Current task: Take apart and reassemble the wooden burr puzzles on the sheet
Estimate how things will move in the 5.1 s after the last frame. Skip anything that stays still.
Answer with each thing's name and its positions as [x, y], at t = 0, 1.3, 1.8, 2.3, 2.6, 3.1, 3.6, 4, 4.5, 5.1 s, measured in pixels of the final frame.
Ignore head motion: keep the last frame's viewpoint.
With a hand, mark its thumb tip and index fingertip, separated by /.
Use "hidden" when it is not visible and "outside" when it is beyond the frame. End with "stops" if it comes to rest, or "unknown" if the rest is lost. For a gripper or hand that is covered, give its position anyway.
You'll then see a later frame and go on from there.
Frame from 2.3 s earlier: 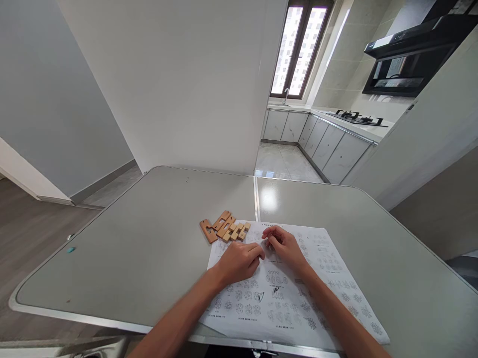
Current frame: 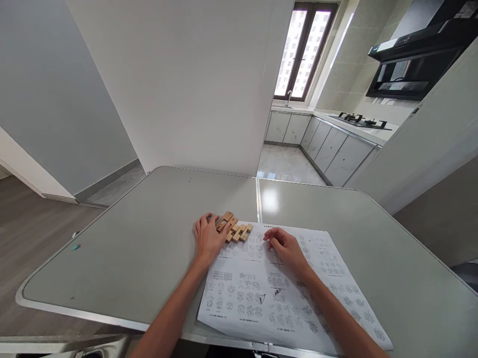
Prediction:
dark wooden plank with oval slot: [231, 224] [214, 267] [226, 289] [224, 290] [224, 290] [224, 290] [226, 282] [229, 274] [229, 277] [248, 241]
dark notched wooden plank: [224, 219] [211, 257] [234, 267] stops
dark notched wooden plank: hidden hidden [205, 278] [203, 279] [202, 279] [201, 277] [201, 277] [199, 275] [198, 273] [218, 269]
left hand: [227, 224]/[220, 218] [209, 263]/[205, 256] [218, 276]/[216, 255] [205, 281]/[199, 264] [204, 280]/[199, 265] [205, 276]/[194, 272] [204, 276]/[192, 279] [204, 275]/[191, 275] [200, 275]/[193, 277] [212, 274]/[210, 276]
right hand: [270, 238]/[266, 238] [271, 237]/[266, 238] [272, 238]/[266, 237] [268, 242]/[262, 243] [253, 266]/[244, 263] [242, 302]/[234, 284] [244, 287]/[239, 277] [245, 281]/[241, 272] [245, 282]/[243, 275] [260, 244]/[259, 247]

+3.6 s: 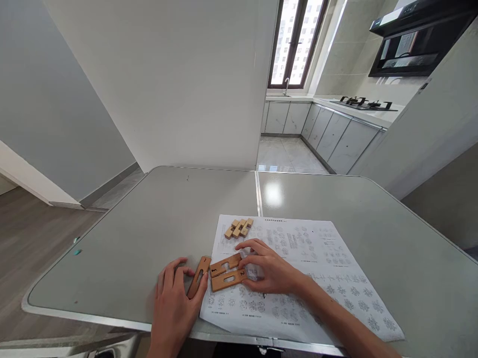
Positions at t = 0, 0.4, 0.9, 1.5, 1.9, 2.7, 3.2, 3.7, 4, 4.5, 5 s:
dark wooden plank with oval slot: [228, 279] [230, 271] [230, 274] [247, 236] [257, 223] [257, 223] [258, 222] [251, 224] [245, 231] [242, 234] [241, 238]
dark notched wooden plank: [226, 264] [226, 264] [226, 264] [226, 264] [226, 264] [237, 252] [232, 255] [242, 242] [241, 243] [239, 244] [236, 249]
dark notched wooden plank: [199, 276] [198, 275] [196, 272] [216, 268] [248, 272] stops
left hand: [205, 275]/[193, 278] [204, 274]/[193, 274] [201, 273]/[194, 276] [212, 273]/[211, 274] [243, 271]/[242, 276] [235, 261]/[235, 257] [229, 257]/[221, 260] [231, 250]/[235, 260] [232, 254]/[237, 257] [234, 254]/[238, 258] [234, 254]/[236, 261]
right hand: [246, 283]/[240, 274] [246, 277]/[242, 268] [246, 278]/[244, 271] [259, 239]/[259, 242] [266, 230]/[266, 234] [268, 229]/[268, 235] [268, 228]/[268, 234] [262, 232]/[265, 238] [255, 240]/[258, 243] [252, 245]/[253, 245] [251, 249]/[250, 248]

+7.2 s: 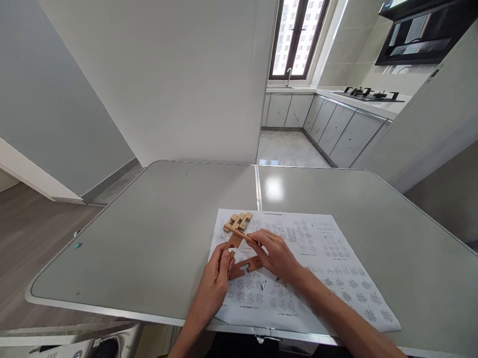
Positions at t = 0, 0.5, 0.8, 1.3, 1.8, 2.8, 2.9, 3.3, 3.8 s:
dark wooden plank with oval slot: [239, 234] [238, 235] [237, 236] [234, 240] [233, 242] [221, 238] [221, 239] [221, 238] [228, 241]
dark notched wooden plank: [232, 245] [232, 246] [231, 245] [232, 241] [233, 241] [220, 239] [220, 239] [221, 238] [229, 247]
dark notched wooden plank: [246, 266] [246, 266] [246, 266] [246, 266] [246, 266] [245, 267] [245, 264] [246, 249] [240, 233]
left hand: [232, 250]/[237, 248] [231, 250]/[236, 246] [232, 249]/[237, 246] [231, 248]/[236, 247] [232, 249]/[236, 249] [221, 245]/[225, 251] [222, 246]/[226, 250] [223, 245]/[226, 248] [230, 250]/[237, 251]
right hand: [251, 243]/[247, 245] [250, 244]/[246, 247] [249, 246]/[245, 248] [244, 251]/[241, 253] [245, 250]/[242, 251] [237, 276]/[250, 271] [238, 272]/[251, 270] [254, 237]/[256, 244] [254, 236]/[246, 229]

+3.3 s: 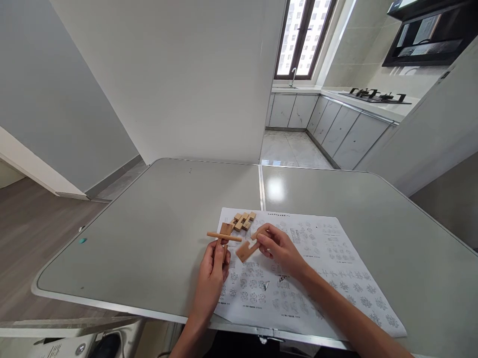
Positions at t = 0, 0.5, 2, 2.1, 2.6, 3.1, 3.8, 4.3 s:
dark wooden plank with oval slot: [224, 237] [232, 239] [242, 247] [242, 247] [241, 242] [244, 239] [240, 239] [273, 209]
dark notched wooden plank: [224, 237] [232, 245] [243, 254] [243, 254] [241, 250] [244, 249] [241, 243] [272, 209]
dark notched wooden plank: [250, 248] [245, 231] [247, 250] [247, 250] [246, 241] [248, 239] [244, 237] [273, 209]
left hand: [227, 244]/[229, 247] [234, 248]/[240, 250] [244, 255]/[245, 273] [244, 255]/[245, 272] [249, 266]/[252, 268] [248, 261]/[250, 258] [240, 253]/[246, 267] [252, 261]/[255, 274]
right hand: [258, 236]/[259, 243] [257, 236]/[249, 228] [249, 251]/[244, 246] [248, 251]/[243, 246] [254, 241]/[248, 239] [257, 241]/[255, 240] [255, 245]/[255, 244] [273, 222]/[271, 222]

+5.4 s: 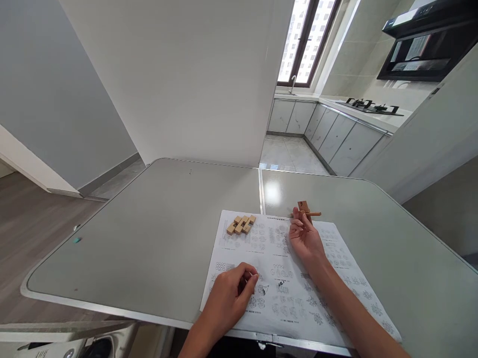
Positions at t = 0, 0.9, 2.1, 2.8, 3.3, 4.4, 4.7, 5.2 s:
light notched wooden block: [234, 225] [234, 225] [249, 223] [244, 215] [250, 214] [256, 225] stops
light notched wooden block: [249, 224] [249, 224] [249, 224] [260, 226] [271, 220] [263, 228] stops
left hand: [258, 276]/[259, 283] [256, 264]/[256, 270] [261, 226]/[257, 208] [250, 228]/[247, 202] [253, 225]/[249, 204] [260, 231]/[264, 216] [259, 230]/[264, 217] [263, 236]/[263, 214]
right hand: [301, 213]/[304, 211] [280, 218]/[278, 221] [273, 221]/[272, 224] [262, 237]/[260, 215] [266, 229]/[270, 210] [264, 239]/[262, 214] [263, 238]/[263, 213] [265, 235]/[260, 216]

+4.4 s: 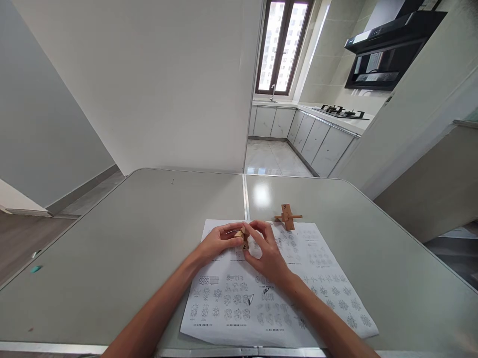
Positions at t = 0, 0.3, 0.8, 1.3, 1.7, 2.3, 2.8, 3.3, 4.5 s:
light notched wooden block: [240, 235] [240, 234] [239, 235] [239, 235] [239, 234] [237, 229] [228, 222] [229, 223] [231, 232]
light notched wooden block: [237, 239] [237, 239] [237, 239] [237, 239] [237, 239] [237, 239] [243, 240] [248, 227] [245, 229]
light notched wooden block: [246, 238] [246, 236] [242, 236] [239, 240] [239, 239] [237, 230] [227, 221] [227, 221] [231, 236]
left hand: [243, 240]/[248, 225] [243, 239]/[248, 225] [247, 246]/[247, 222] [247, 243]/[248, 225] [247, 243]/[248, 224] [238, 231]/[243, 219] [227, 218]/[232, 213] [227, 217]/[233, 214] [227, 220]/[243, 224]
right hand: [249, 248]/[244, 223] [248, 247]/[246, 222] [250, 244]/[242, 226] [247, 248]/[242, 228] [247, 249]/[243, 228] [248, 246]/[248, 223] [245, 243]/[249, 238] [257, 228]/[254, 230] [261, 227]/[252, 222]

